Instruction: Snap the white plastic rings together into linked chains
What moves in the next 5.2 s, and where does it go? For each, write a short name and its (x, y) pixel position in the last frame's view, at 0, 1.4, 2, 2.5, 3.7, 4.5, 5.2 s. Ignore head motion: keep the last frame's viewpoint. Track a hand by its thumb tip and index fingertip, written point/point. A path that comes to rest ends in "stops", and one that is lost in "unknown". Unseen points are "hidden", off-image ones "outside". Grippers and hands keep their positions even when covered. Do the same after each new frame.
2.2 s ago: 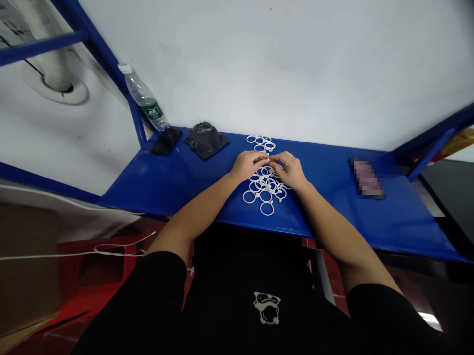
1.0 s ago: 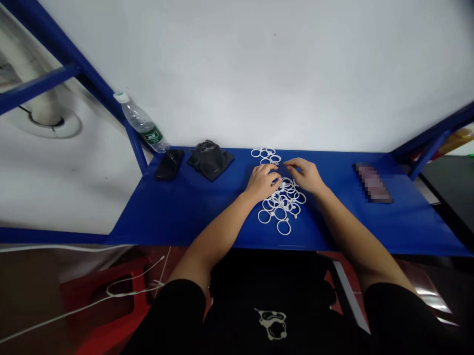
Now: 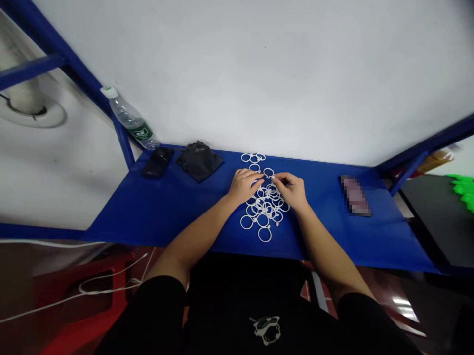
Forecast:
white plastic ring: (255, 168) (255, 168) (255, 168) (255, 168) (254, 168) (264, 178) hidden
left hand: (262, 181)/(264, 178) (263, 184)/(265, 180) (263, 187)/(265, 184) (263, 183)/(265, 182) (254, 175)/(257, 168) (265, 180)/(268, 180) (263, 185)/(265, 184)
right hand: (272, 180)/(271, 179) (273, 181)/(265, 174) (274, 185)/(266, 183) (270, 180)/(266, 180) (271, 187)/(263, 187) (267, 182)/(262, 182) (267, 171)/(263, 163)

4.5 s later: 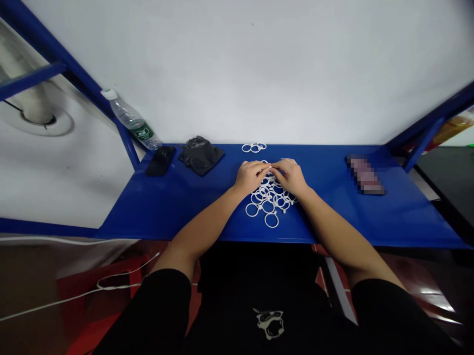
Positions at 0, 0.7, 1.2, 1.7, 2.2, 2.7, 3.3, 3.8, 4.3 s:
white plastic ring: (247, 148) (247, 148) (250, 155) (254, 160) (254, 160) (254, 160) (254, 160) hidden hidden
left hand: (268, 167)/(271, 167) (267, 173)/(268, 172) (268, 174)/(267, 174) (269, 174)/(269, 173) (271, 173)/(272, 166) (267, 168)/(267, 164) (266, 166)/(268, 165) (260, 168)/(260, 159) (261, 170)/(261, 165)
right hand: (270, 169)/(265, 169) (269, 159)/(264, 152) (259, 160)/(251, 155) (275, 158)/(269, 152) (264, 171)/(269, 168) (265, 168)/(266, 168) (267, 166)/(269, 169) (269, 167)/(268, 169) (265, 171)/(262, 165)

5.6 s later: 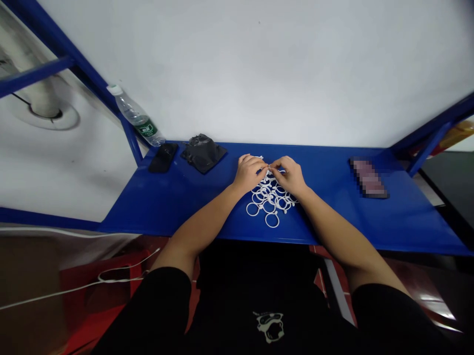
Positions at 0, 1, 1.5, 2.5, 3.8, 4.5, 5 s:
left hand: (266, 166)/(267, 168) (257, 167)/(254, 167) (261, 168)/(258, 167) (267, 176)/(266, 176) (266, 167)/(266, 168) (273, 176)/(270, 166) (276, 197)/(276, 172)

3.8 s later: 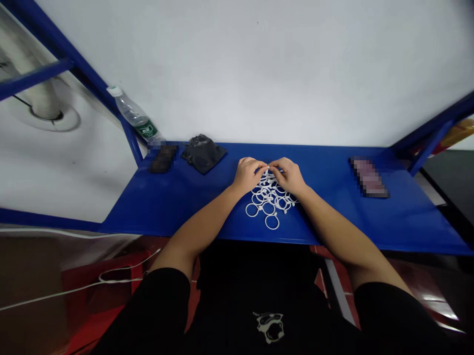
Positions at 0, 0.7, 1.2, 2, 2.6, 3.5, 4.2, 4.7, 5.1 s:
white plastic ring: hidden hidden hidden hidden hidden (275, 171) (289, 157) stops
left hand: (266, 167)/(266, 169) (272, 176)/(269, 166) (276, 197)/(275, 172) (270, 176)/(267, 175) (265, 172)/(265, 170) (270, 173)/(269, 174) (259, 173)/(267, 171) stops
right hand: (270, 167)/(267, 169) (272, 170)/(269, 168) (272, 171)/(270, 162) (272, 161)/(267, 158) (268, 172)/(264, 169) (275, 170)/(271, 171) (281, 168)/(273, 163) (270, 176)/(265, 172) (269, 178)/(264, 173)

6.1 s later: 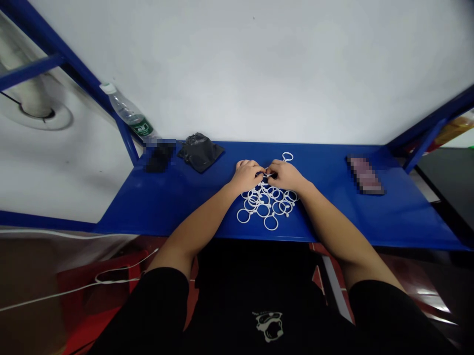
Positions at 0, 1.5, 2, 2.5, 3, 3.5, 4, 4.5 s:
white plastic ring: (268, 175) (298, 151) (290, 155) stops
right hand: (270, 178)/(267, 177) (293, 157)/(291, 156) (290, 158)/(287, 154) (282, 176)/(275, 172) (274, 167)/(274, 168) (268, 169)/(267, 170) (265, 172)/(266, 174) (266, 173)/(267, 174)

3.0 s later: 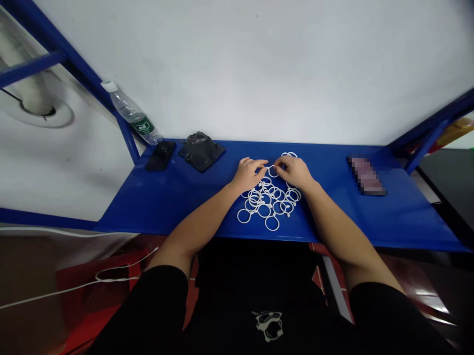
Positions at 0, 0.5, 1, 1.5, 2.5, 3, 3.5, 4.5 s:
white plastic ring: (273, 171) (266, 170) (264, 170) (265, 172) (288, 161) (292, 156) stops
white plastic ring: hidden hidden hidden hidden (261, 175) (260, 164) (266, 167) (270, 171)
left hand: (263, 168)/(268, 164) (258, 169)/(266, 167) (256, 168)/(266, 170) (256, 168)/(268, 170) (263, 174)/(265, 176) (257, 163)/(262, 163) (262, 167)/(266, 164) (270, 171)/(264, 175)
right hand: (275, 167)/(274, 167) (268, 169)/(268, 170) (266, 172)/(267, 174) (267, 172)/(267, 174) (279, 161)/(276, 159) (266, 173)/(258, 170) (270, 167)/(265, 167) (272, 172)/(269, 173)

